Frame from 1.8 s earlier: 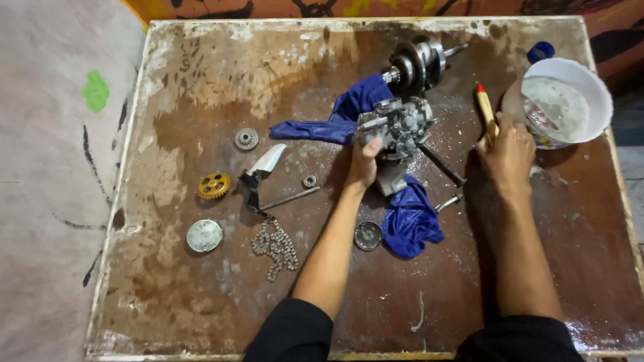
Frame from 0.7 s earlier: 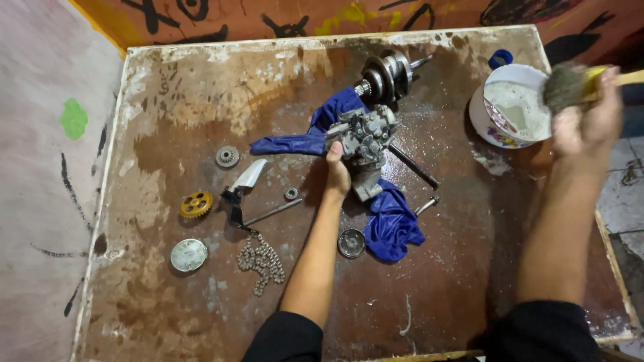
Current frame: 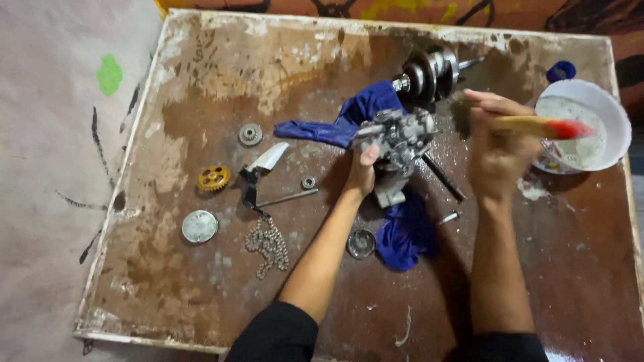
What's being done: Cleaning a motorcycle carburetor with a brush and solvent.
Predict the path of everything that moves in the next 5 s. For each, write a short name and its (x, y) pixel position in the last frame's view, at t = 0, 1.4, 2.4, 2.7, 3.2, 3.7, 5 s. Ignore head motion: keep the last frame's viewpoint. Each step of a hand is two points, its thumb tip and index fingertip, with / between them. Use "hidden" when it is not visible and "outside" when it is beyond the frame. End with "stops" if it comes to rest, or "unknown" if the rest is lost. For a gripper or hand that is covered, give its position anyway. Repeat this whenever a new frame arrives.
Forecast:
grey metal carburetor: (396, 143) (390, 154) (415, 157) (415, 156) (414, 155) (413, 161) (415, 167)
wooden paintbrush with red tip: (518, 125) (474, 138) (588, 147) (502, 176) (495, 154) (494, 153) (487, 124)
left hand: (376, 147)/(383, 131) (419, 170)/(413, 146) (427, 178)/(391, 148) (434, 177)/(402, 149) (426, 172)/(409, 149) (425, 171)/(400, 157) (424, 178)/(404, 122)
right hand: (469, 108)/(468, 105) (436, 131)/(442, 122) (589, 138)/(617, 132) (471, 175)/(501, 163) (474, 138)/(488, 146) (478, 130)/(479, 137) (438, 116)/(440, 116)

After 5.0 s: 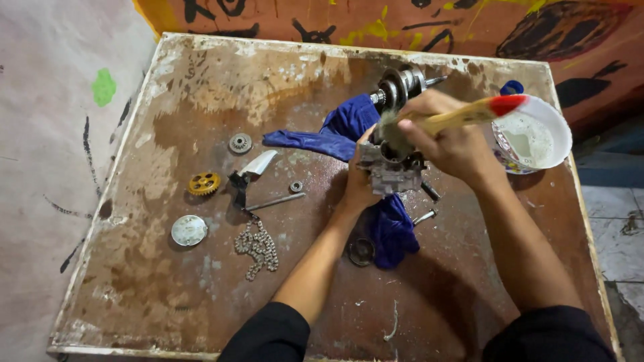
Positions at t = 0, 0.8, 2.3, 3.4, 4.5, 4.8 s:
grey metal carburetor: (392, 164) (394, 167) (398, 165) (415, 174) (403, 166) (403, 164)
wooden paintbrush with red tip: (450, 121) (432, 111) (507, 95) (573, 113) (545, 126) (590, 114)
left hand: (400, 174)/(381, 125) (400, 180)/(381, 125) (406, 170)/(382, 133) (415, 200)/(397, 137) (406, 150)/(412, 137) (413, 158)/(412, 138)
right hand: (409, 114)/(411, 116) (399, 127)/(400, 124) (446, 96)/(446, 98) (561, 96)/(556, 107) (524, 133)/(539, 134) (581, 106)/(560, 118)

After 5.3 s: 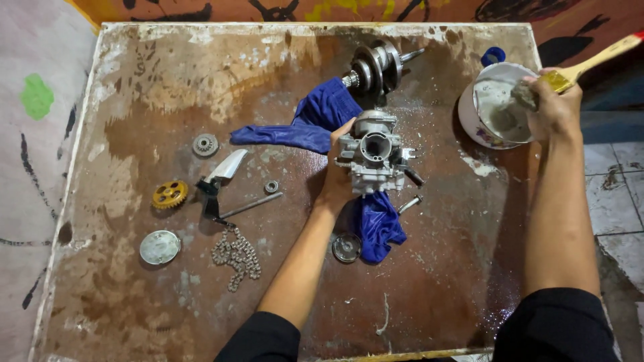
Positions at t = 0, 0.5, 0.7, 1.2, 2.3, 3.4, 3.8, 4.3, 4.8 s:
wooden paintbrush with red tip: (571, 73) (601, 65) (597, 64) (578, 50) (413, 60) (449, 82) (473, 93) (485, 94) (465, 100)
left hand: (383, 168)/(380, 129) (361, 123)/(378, 124) (372, 146)/(361, 118) (386, 159)/(380, 126) (382, 163)/(352, 116) (392, 168)/(367, 117) (380, 157)/(363, 120) (383, 163)/(353, 112) (380, 161)/(348, 120)
right hand: (530, 79)/(540, 74) (576, 46)/(562, 71) (568, 46)/(561, 72) (590, 49)/(540, 48) (386, 61)/(381, 78) (420, 88)/(411, 102) (453, 83)/(438, 97) (465, 89)/(444, 91) (416, 119)/(420, 98)

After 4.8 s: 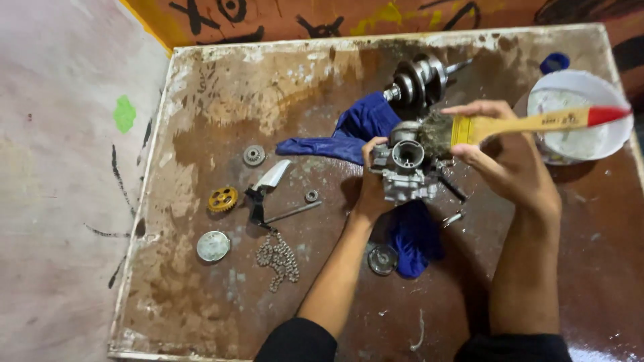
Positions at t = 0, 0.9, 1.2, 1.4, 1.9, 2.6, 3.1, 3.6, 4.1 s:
grey metal carburetor: (408, 164) (408, 170) (407, 169) (410, 166) (413, 168) (411, 168) (417, 155) (423, 147) (425, 152)
wooden paintbrush with red tip: (513, 126) (530, 141) (505, 126) (526, 132) (517, 146) (549, 169) (535, 242) (472, 229) (398, 206)
left hand: (420, 182)/(386, 141) (417, 181)/(395, 154) (414, 183)/(399, 154) (413, 183)/(401, 157) (415, 181)/(404, 160) (386, 143)/(412, 152) (390, 161)/(416, 166) (383, 175)/(411, 182) (395, 176)/(408, 160)
right hand: (457, 144)/(462, 122) (439, 153)/(474, 122) (442, 131)/(457, 129) (471, 132)/(476, 128) (475, 123)/(483, 128) (495, 153)/(466, 168) (494, 204)/(463, 206) (454, 173)/(444, 182) (371, 190)/(378, 165)

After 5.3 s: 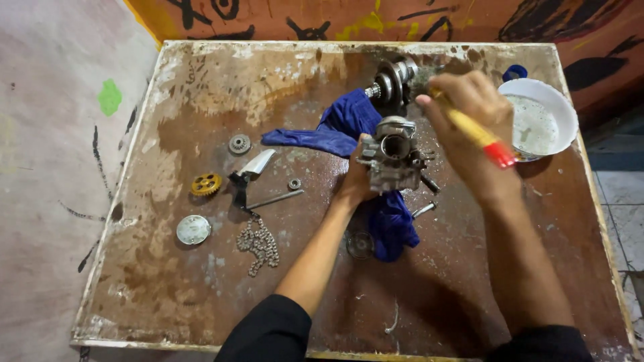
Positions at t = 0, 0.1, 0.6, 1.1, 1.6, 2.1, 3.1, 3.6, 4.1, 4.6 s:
grey metal carburetor: (394, 155) (390, 155) (404, 165) (400, 174) (408, 153) (414, 157) (370, 144) (366, 149) (359, 148) (367, 150)
wooden paintbrush with red tip: (458, 119) (461, 100) (406, 85) (391, 112) (475, 126) (485, 108) (458, 140) (478, 145) (430, 184) (465, 167)
left hand: (363, 132)/(398, 141) (395, 166)/(383, 145) (376, 138)/(397, 137) (412, 177)/(395, 141) (414, 174)/(395, 146) (413, 171)/(405, 148) (374, 155)/(375, 159) (350, 156)/(393, 158) (340, 149)/(389, 153) (346, 147)/(393, 152)
right hand: (423, 95)/(435, 86) (406, 98)/(419, 77) (374, 89)/(392, 107) (367, 108)/(370, 131) (472, 105)/(452, 117) (462, 94)/(466, 116) (438, 119)/(429, 124) (472, 121)/(450, 122) (407, 161)/(403, 139) (426, 144)/(422, 138)

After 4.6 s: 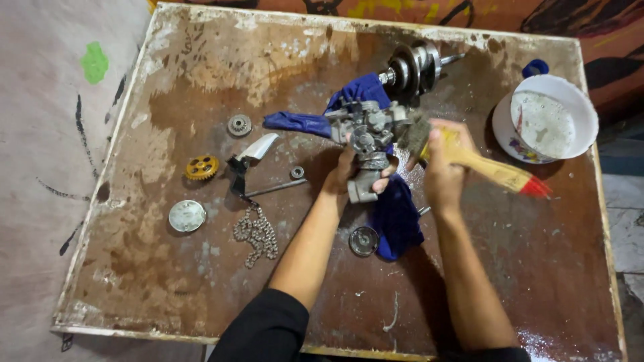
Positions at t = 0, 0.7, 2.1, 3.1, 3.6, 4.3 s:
grey metal carburetor: (368, 139) (377, 139) (368, 131) (376, 139) (376, 141) (382, 145)
wooden paintbrush with red tip: (471, 161) (480, 111) (481, 109) (487, 109) (478, 114) (431, 173)
left hand: (347, 135)/(395, 142) (365, 145)/(398, 149) (347, 132)/(396, 127) (349, 138)/(400, 141) (352, 144)/(392, 160) (375, 153)/(389, 156)
right hand: (432, 135)/(427, 129) (448, 108)/(445, 106) (433, 107)/(428, 115) (434, 93)/(429, 98) (441, 100)/(434, 113) (402, 159)/(409, 176)

